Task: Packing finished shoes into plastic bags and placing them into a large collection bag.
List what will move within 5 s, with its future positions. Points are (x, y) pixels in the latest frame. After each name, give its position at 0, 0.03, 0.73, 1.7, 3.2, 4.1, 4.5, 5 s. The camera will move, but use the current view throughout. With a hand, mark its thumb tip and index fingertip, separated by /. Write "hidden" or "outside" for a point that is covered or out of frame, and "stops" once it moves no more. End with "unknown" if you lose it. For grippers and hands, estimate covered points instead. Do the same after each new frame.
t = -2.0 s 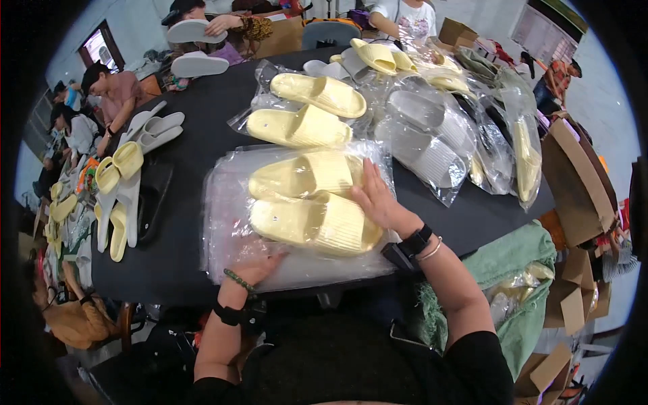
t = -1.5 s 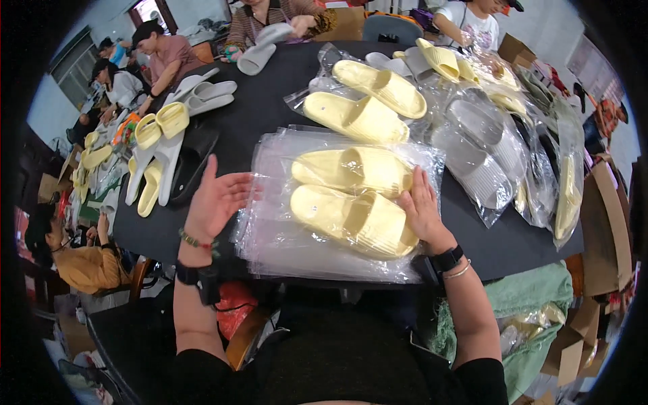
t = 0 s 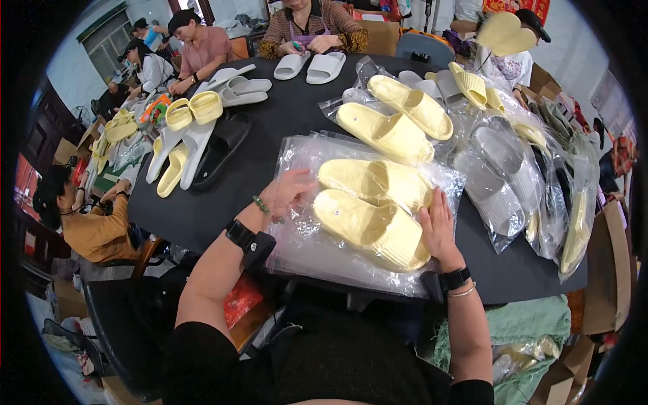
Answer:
pair of yellow slippers: (375, 210) (375, 210) (384, 208) (350, 205) (232, 102) (325, 207) stops
left hand: (315, 183)/(312, 174) (311, 183)/(309, 172) (342, 207)/(357, 192) (336, 201)/(346, 191) (236, 134)/(239, 114) (321, 201)/(327, 186) stops

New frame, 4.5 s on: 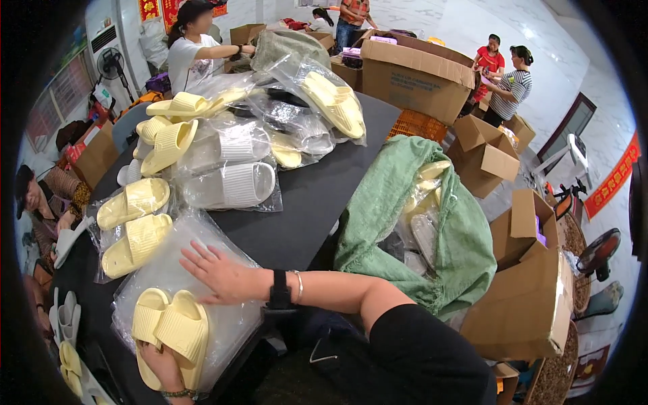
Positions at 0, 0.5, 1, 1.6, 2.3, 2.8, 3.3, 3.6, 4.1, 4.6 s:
pair of yellow slippers: (170, 337) (170, 335) (167, 337) (162, 343) (138, 335) (149, 357) (130, 382) (138, 358) (95, 373) (85, 386)
left hand: (166, 339)/(155, 325) (164, 338)/(155, 326) (161, 340)/(152, 328) (155, 345)/(147, 337) (128, 347)/(118, 336) (141, 361)/(134, 351) (124, 387)/(116, 380) (137, 345)/(126, 336) (89, 369)/(88, 374) unknown
right hand: (206, 299)/(189, 256) (224, 318)/(206, 275) (223, 317)/(207, 275) (223, 317)/(207, 275) (223, 317)/(205, 275) (224, 317)/(206, 277) (229, 312)/(209, 273) (234, 305)/(213, 268) (235, 304)/(214, 267) (238, 299)/(217, 264)

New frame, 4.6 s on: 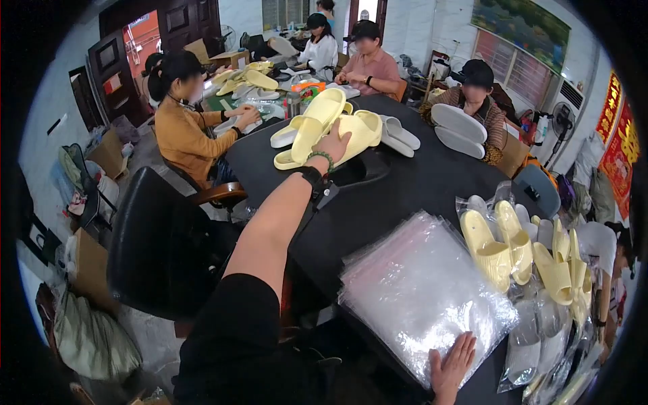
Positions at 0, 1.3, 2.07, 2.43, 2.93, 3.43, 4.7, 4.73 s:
pair of yellow slippers: (329, 132) (352, 137) (352, 137) (352, 137) (352, 137) (352, 137) hidden hidden
left hand: (347, 134)/(332, 119) (406, 314)/(419, 292) (395, 300)/(411, 283) (397, 296)/(412, 277) (389, 297)/(402, 277) (386, 295)/(397, 276) (393, 300)/(408, 282) (393, 300)/(409, 282)
right hand: (432, 352)/(464, 334) (428, 349)/(462, 332) (488, 400)/(502, 395) outside outside unknown

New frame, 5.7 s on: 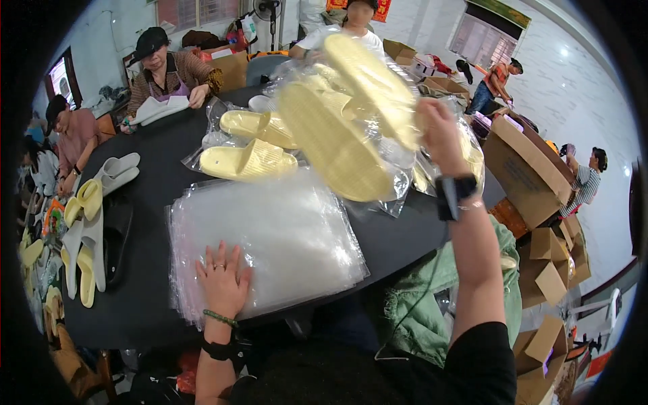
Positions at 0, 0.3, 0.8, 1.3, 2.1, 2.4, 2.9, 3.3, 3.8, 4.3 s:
bagged pair of yellow slippers: (350, 116) (299, 150) stops
bagged pair of yellow slippers: hidden hidden (497, 265) (495, 271) (500, 274) (496, 282) (519, 275) (525, 192) (228, 221) (224, 236)
right hand: (422, 104)/(416, 102) (376, 143)/(380, 138) (488, 261)/(485, 259) (493, 276)/(498, 275) (499, 266)/(495, 270) (493, 279)/(492, 283) (531, 281)/(535, 278) (550, 214)/(553, 202) (309, 207)/(275, 194) (330, 212)/(322, 214)

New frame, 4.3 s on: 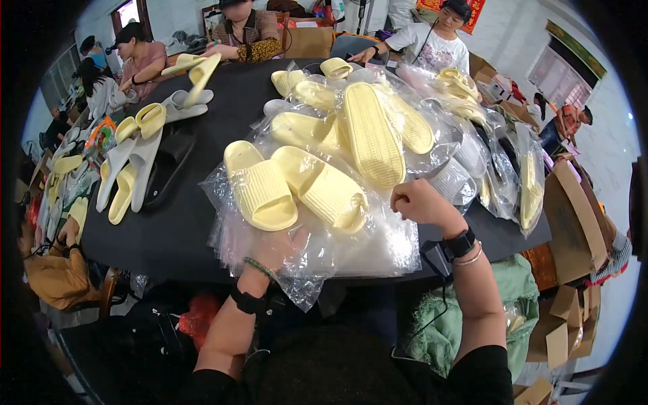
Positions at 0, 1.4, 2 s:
bagged pair of yellow slippers: (387, 130) (385, 108) (385, 108)
bagged pair of yellow slippers: (292, 188) (299, 183) (305, 186)
right hand: (402, 198)/(393, 198) (400, 154)/(421, 138) (400, 247)/(400, 219)

